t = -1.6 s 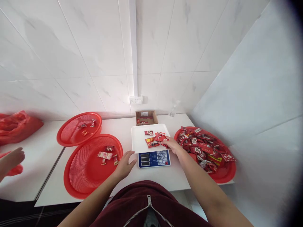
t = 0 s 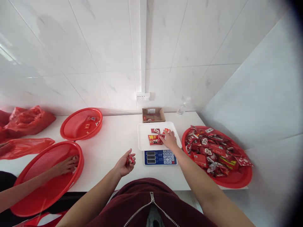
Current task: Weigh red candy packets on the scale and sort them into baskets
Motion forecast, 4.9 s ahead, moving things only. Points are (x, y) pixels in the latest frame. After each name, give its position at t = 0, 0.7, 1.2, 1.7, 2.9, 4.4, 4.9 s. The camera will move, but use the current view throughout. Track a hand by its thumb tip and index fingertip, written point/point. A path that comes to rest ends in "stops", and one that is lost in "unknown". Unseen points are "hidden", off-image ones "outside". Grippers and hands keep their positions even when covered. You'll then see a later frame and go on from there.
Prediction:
handful of red candy packets: (131, 160) (134, 158) (152, 168) (151, 171) (167, 186) (163, 149) (149, 150)
bunch of red and yellow candy packets: (155, 139) (155, 139) (155, 139) (155, 139) (155, 139) (159, 139) (126, 142)
left hand: (132, 149)/(133, 155) (134, 148)/(136, 153) (155, 167)/(154, 162) (153, 171)/(154, 165) (155, 178)/(154, 164) (156, 145)/(158, 137) (125, 145)/(124, 138)
right hand: (160, 137)/(163, 131) (154, 136)/(155, 130) (157, 161)/(153, 159) (155, 168)/(154, 164) (165, 173)/(162, 178) (159, 142)/(162, 141) (145, 142)/(145, 142)

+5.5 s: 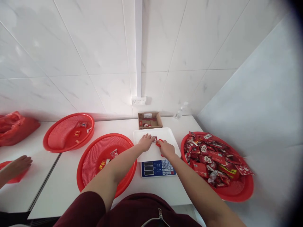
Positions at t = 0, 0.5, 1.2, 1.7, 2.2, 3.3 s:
handful of red candy packets: (149, 162) (151, 162) (158, 173) (156, 178) (150, 150) hidden
small bunch of red and white candy packets: (156, 141) (147, 151) (126, 178) stops
left hand: (151, 143)/(155, 140) (149, 151)/(150, 146) (149, 169)/(148, 162) (160, 173)/(160, 170) (153, 149)/(148, 144) (149, 154)/(148, 144)
right hand: (161, 146)/(158, 142) (148, 154)/(146, 149) (157, 163)/(155, 164) (158, 165)/(153, 160) (197, 165)/(198, 158) (188, 154)/(188, 147)

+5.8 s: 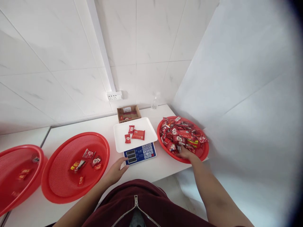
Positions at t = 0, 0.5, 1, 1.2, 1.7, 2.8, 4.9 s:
silver candy packet: hidden (185, 142) (139, 152) (136, 143) (131, 144) stops
dark red patterned candy packet: hidden hidden (132, 162) (126, 162) (132, 170) (141, 143) (141, 143)
left hand: (128, 165)/(129, 160) (129, 166)/(131, 160) (134, 153)/(133, 153) (128, 155)/(126, 155) (136, 164)/(134, 156) (141, 179)/(139, 165) unknown

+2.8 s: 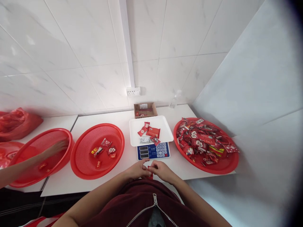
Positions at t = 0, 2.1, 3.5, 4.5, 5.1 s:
right hand: (148, 168)/(151, 171) (197, 151)/(197, 152) (196, 147)/(195, 148) (199, 151)/(201, 149) (194, 152)/(194, 150)

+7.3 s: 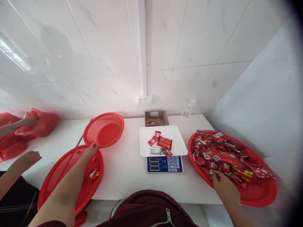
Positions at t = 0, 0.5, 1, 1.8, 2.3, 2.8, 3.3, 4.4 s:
smaller red plastic basket: (104, 130) (109, 131) (118, 136) stops
large red candy packet: (165, 143) (165, 143) (165, 143) (165, 143) (161, 142) (162, 135) (153, 147) (120, 139)
pair of small red candy packets: (154, 138) (154, 138) (154, 138) (154, 138) (156, 136) (155, 134) (152, 148) (124, 146)
silver candy packet: (156, 151) (156, 151) (157, 150) (136, 149) (124, 148) stops
dark red patterned candy packet: (167, 153) (167, 153) (167, 153) (144, 139) (128, 141) stops
left hand: (98, 144)/(97, 145) (118, 146)/(116, 144) (157, 155)/(156, 144) (146, 140)/(146, 140) (154, 145)/(158, 142) (154, 133)/(154, 132) (157, 146)/(156, 143) (135, 151)/(136, 150)
right hand: (213, 173)/(212, 172) (213, 173)/(212, 172) (215, 173)/(213, 172) (209, 167)/(208, 163) (163, 147)/(159, 139) (161, 133)/(161, 129) (151, 150)/(152, 143) unknown

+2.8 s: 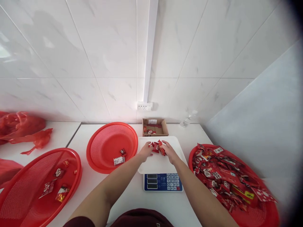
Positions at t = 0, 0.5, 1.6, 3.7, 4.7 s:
large red candy packet: (162, 149) (153, 164) (116, 154) stops
pair of small red candy packets: (155, 147) (152, 166) (120, 164) stops
bunch of red wrapped candies: hidden hidden hidden (218, 189) (191, 181)
left hand: (154, 146)/(153, 143) (158, 165)/(156, 159) (133, 170)/(134, 168) (147, 181)/(147, 180) (177, 189)/(172, 176)
right hand: (161, 147)/(161, 141) (151, 169)/(152, 159) unknown

